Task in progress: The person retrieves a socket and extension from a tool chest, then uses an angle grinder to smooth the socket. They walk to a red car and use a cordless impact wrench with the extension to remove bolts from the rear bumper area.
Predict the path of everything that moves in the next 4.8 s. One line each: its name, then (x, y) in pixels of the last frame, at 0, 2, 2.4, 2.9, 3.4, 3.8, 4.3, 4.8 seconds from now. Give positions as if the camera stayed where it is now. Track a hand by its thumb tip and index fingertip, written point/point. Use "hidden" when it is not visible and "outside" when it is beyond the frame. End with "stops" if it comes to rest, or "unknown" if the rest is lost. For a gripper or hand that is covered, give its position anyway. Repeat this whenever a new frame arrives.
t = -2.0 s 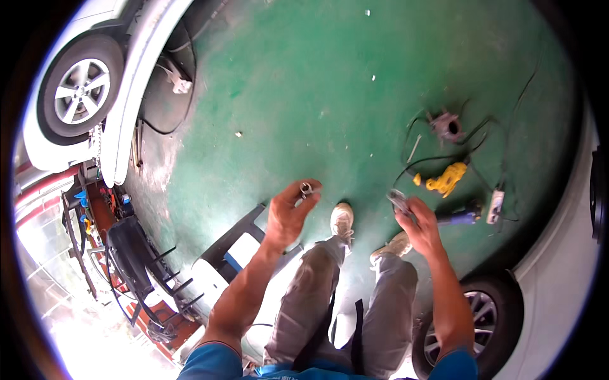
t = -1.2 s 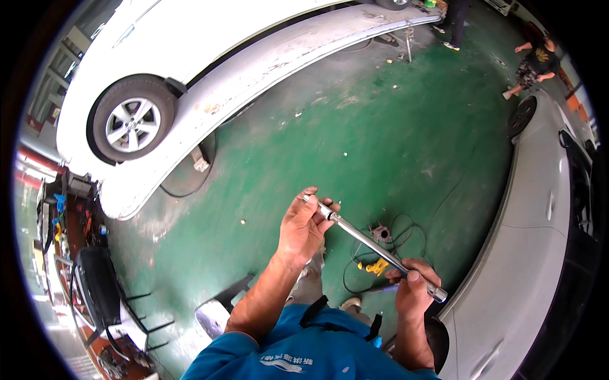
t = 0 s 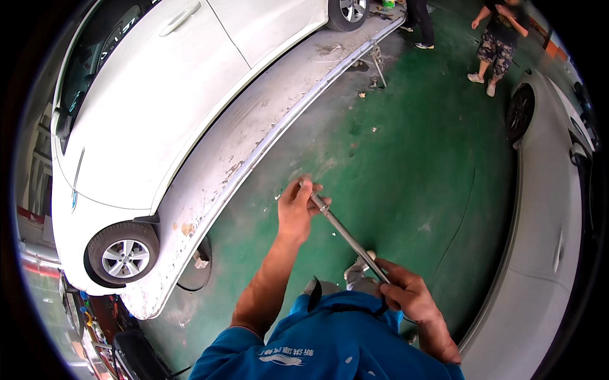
short chrome deep socket: (315, 198) outside outside outside outside stops
long chrome extension bar: (360, 251) outside outside outside outside outside stops
left hand: (305, 180)/(311, 178) outside outside outside outside outside outside outside
right hand: (385, 288)/(380, 262) outside/(453, 3) (466, 2)/(464, 5) (469, 10)/(465, 12) (466, 14)/(465, 15) (464, 11)/(460, 13) (458, 11)/(454, 11) (457, 12)/(453, 12)

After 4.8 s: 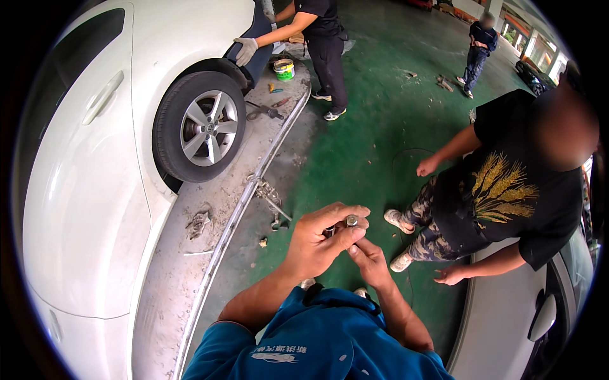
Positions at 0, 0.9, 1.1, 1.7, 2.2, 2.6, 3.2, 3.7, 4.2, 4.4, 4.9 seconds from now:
short chrome deep socket: (328, 232) (331, 228) (331, 228) (330, 222) (331, 219) (332, 219) (305, 206) (298, 189) (316, 226) (322, 242) (321, 247)
long chrome extension bar: (352, 226) (351, 242) (350, 244) (353, 244) (357, 243) (357, 244) (347, 234) (343, 243) (348, 233) (344, 239) (346, 240)
left hand: (358, 230)/(364, 211) (356, 223)/(365, 204) (355, 224)/(363, 205) (358, 220)/(360, 202) (357, 217)/(358, 202) (357, 216)/(357, 204) (303, 177)/(309, 172) (284, 158)/(294, 157) (319, 199)/(326, 201) (326, 217)/(332, 222) (323, 222)/(329, 228)
right hand: (351, 248)/(344, 233) (355, 255)/(336, 253) (355, 256)/(335, 256) (360, 256)/(334, 262) (361, 254)/(337, 268) (360, 256)/(337, 272) (363, 256)/(342, 251) (360, 271)/(347, 257) (376, 277)/(361, 233) (359, 264)/(355, 233) (361, 259)/(355, 231)

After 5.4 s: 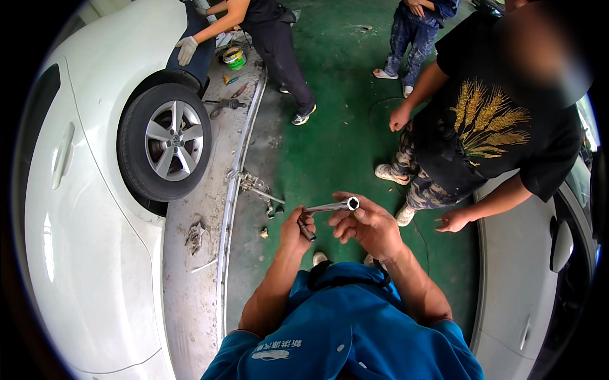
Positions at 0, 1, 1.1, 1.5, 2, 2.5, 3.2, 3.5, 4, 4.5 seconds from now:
short chrome deep socket: (306, 230) (280, 141) (281, 127) (299, 87) (306, 54) (329, 23) (340, 1) (338, 7) (342, 7) (348, 9)
long chrome extension bar: (331, 207) (320, 173) (323, 159) (337, 118) (331, 70) (346, 24) outside outside outside outside
left hand: (297, 206)/(303, 209) (265, 121)/(273, 119) (265, 107)/(274, 106) (279, 64)/(289, 66) (297, 39)/(302, 41) (325, 12)/(329, 13) outside (330, 2)/(334, 1) (341, 5)/(344, 7) (351, 9)/(349, 11)
right hand: (359, 209)/(337, 196) (349, 200)/(344, 191) (354, 185)/(349, 177) (371, 133)/(361, 134) (352, 76)/(348, 80) (357, 24)/(356, 31) outside outside stops

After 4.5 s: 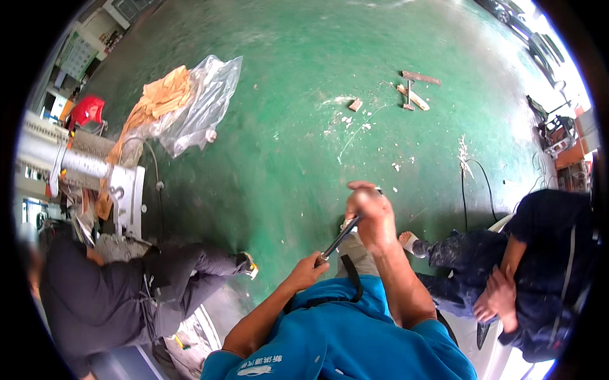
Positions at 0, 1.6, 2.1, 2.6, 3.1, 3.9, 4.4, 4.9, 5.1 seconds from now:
short chrome deep socket: (319, 261) (348, 96) (347, 94) (346, 99) (349, 102) (335, 96) (312, 59) (286, 73) (253, 81)
long chrome extension bar: (350, 227) (354, 88) (357, 82) (353, 93) (361, 92) (350, 79) (318, 31) (273, 45) (239, 54)
left hand: (328, 265)/(322, 264) (328, 119)/(326, 114) (330, 122)/(329, 117) (329, 119)/(328, 114) (332, 122)/(332, 116) (332, 104)/(323, 98) (310, 56)/(315, 63) (293, 63)/(288, 72) (260, 76)/(251, 83)
right hand: (360, 194)/(350, 186) (353, 82)/(352, 82) (359, 69)/(355, 69) (349, 91)/(348, 90) (363, 81)/(361, 81) (352, 65)/(348, 68) (318, 15)/(312, 18) (255, 32)/(253, 36) (224, 44)/(221, 47)

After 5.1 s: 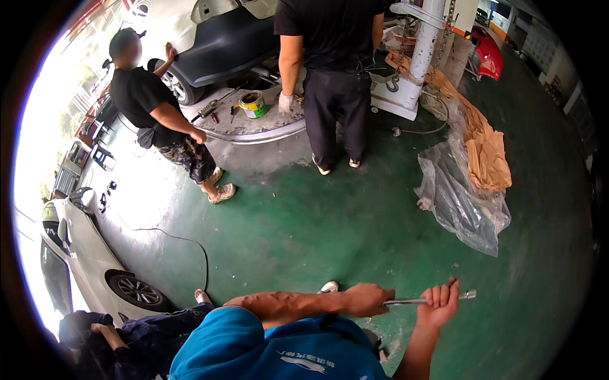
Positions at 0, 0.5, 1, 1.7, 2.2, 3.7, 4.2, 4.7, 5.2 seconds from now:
short chrome deep socket: (388, 302) (379, 227) hidden hidden hidden hidden hidden hidden hidden
long chrome extension bar: (432, 299) (422, 200) (280, 195) (253, 248) hidden (282, 168) (409, 173) (479, 213) (525, 237)
yellow and black cordless impact wrench: (282, 97) (282, 97) (282, 97) (286, 94) (297, 102) (339, 134) (452, 191) (496, 204) (538, 248)
left hand: (386, 312)/(390, 299) (386, 234)/(377, 231) (283, 208)/(281, 218) (270, 254)/(272, 266) (278, 247)/(281, 258) (275, 180)/(273, 186) (409, 180)/(408, 193) (471, 212)/(466, 222) (521, 240)/(517, 246)
right hand: (460, 283)/(454, 280) (435, 179)/(424, 176) (298, 171)/(294, 166) (280, 99)/(284, 101) (299, 106)/(302, 103) (345, 135)/(346, 131) (446, 193)/(451, 191) (492, 207)/(493, 207) (532, 253)/(533, 253)

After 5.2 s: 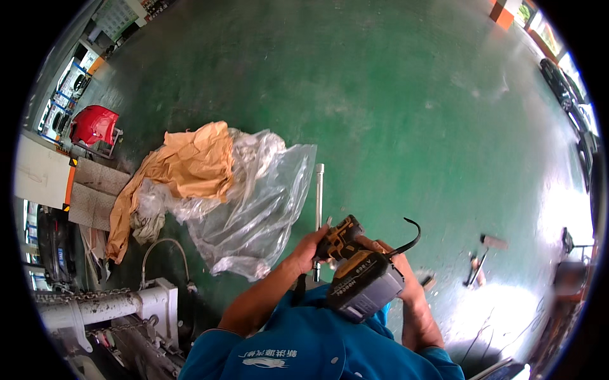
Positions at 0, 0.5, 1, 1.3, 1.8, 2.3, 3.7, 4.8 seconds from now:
short chrome deep socket: hidden hidden hidden hidden (351, 1) outside outside outside
long chrome extension bar: (319, 209) (364, 71) (383, 21) (388, 16) (387, 15) outside outside outside
yellow and black cordless impact wrench: (356, 268) (397, 109) (433, 22) (431, 17) (435, 19) (433, 17) (449, 2) outside
left hand: (324, 226)/(335, 240) (368, 84)/(372, 94) (379, 22)/(370, 25) (382, 16)/(377, 15) (374, 7)/(370, 5) outside outside outside
right hand: (362, 274)/(360, 244) (396, 107)/(392, 115) (426, 21)/(428, 21) (424, 18)/(426, 15) (428, 20)/(428, 18) (425, 16)/(427, 16) (443, 1)/outside outside

